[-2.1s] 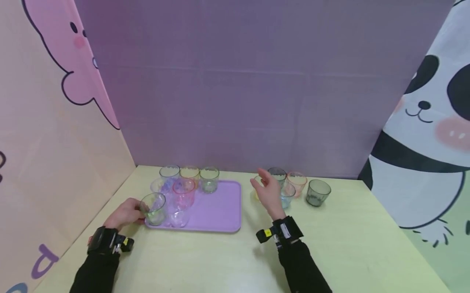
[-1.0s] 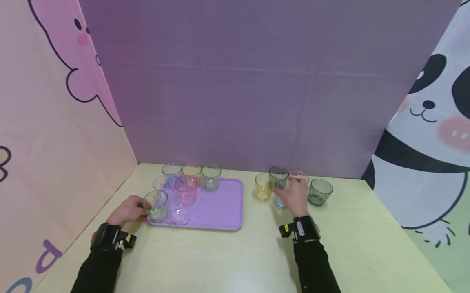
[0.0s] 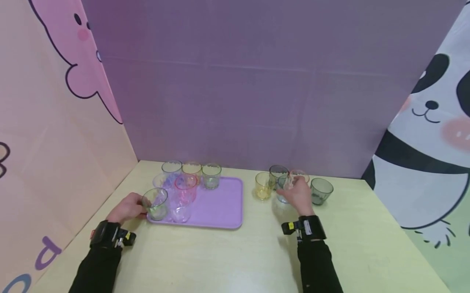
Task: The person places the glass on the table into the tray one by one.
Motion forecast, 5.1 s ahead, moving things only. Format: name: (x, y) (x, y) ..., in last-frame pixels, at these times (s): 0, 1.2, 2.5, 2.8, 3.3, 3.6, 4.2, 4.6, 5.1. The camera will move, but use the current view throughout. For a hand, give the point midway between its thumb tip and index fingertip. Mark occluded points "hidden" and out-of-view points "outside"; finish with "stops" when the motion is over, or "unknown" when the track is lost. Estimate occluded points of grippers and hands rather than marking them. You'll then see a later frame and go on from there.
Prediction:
blue glass: (286, 190) (269, 183) (229, 189) (216, 189) (209, 190) stops
right hand: (288, 183) (266, 174) (225, 183) (214, 184) (207, 186) stops

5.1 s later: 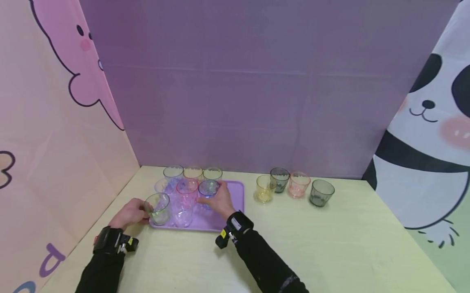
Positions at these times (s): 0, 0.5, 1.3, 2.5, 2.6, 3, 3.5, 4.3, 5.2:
yellow glass: (265, 190) (265, 190) (265, 190) (265, 189) (265, 189) (263, 189) (259, 190) (248, 191) (219, 205)
right hand: (210, 190) (218, 185) (241, 181) (262, 182) (262, 182) (261, 183) (261, 184) (244, 185) (215, 202)

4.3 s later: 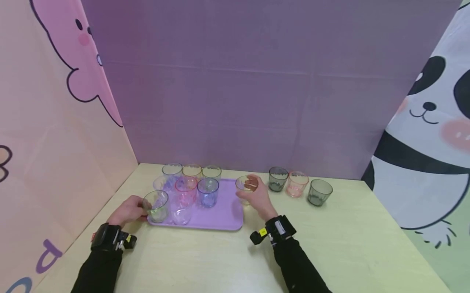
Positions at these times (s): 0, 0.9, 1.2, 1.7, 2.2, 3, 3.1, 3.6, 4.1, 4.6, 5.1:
yellow glass: (247, 190) (217, 203) (213, 207) (207, 209) stops
right hand: (243, 184) (214, 200) (210, 203) (206, 207) (204, 207) (211, 202) (212, 201) (233, 183) (255, 179) (280, 174) (304, 172)

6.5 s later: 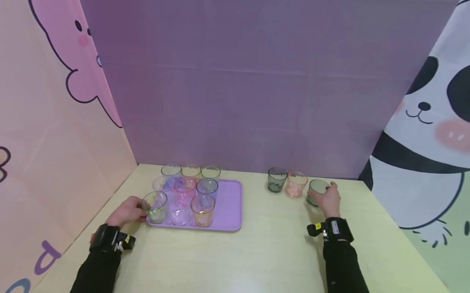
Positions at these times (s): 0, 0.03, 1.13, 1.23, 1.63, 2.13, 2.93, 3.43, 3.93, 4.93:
smoky gray glass: (318, 192) (318, 192) (315, 180) (312, 179) (296, 178) (277, 180) (240, 182) (233, 180) stops
right hand: (323, 186) (323, 186) (314, 171) (310, 171) (295, 171) (274, 173) (237, 176) (231, 176) (231, 174) (238, 175)

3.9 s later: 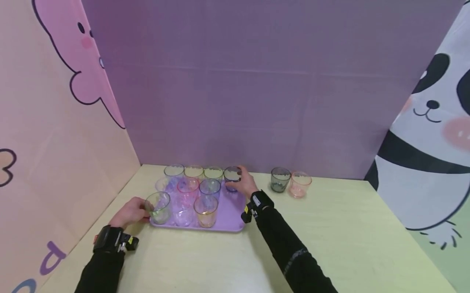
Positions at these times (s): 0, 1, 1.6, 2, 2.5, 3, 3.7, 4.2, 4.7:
right hand: (234, 175) (241, 176) (254, 176) (266, 176) (276, 176) (296, 170) (305, 178) stops

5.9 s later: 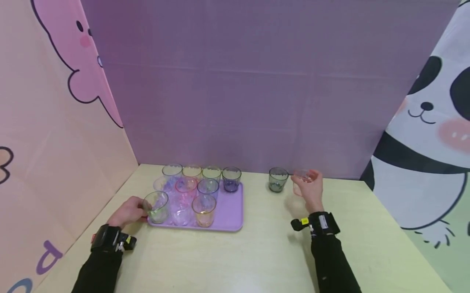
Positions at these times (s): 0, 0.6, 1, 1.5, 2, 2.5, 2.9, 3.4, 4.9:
pink glass: (302, 182) (283, 181) (268, 183) (246, 190) (234, 194) (231, 196) stops
right hand: (303, 173) (281, 172) (265, 176) (242, 183) (232, 189) (230, 191) (229, 190) (230, 190) (280, 171)

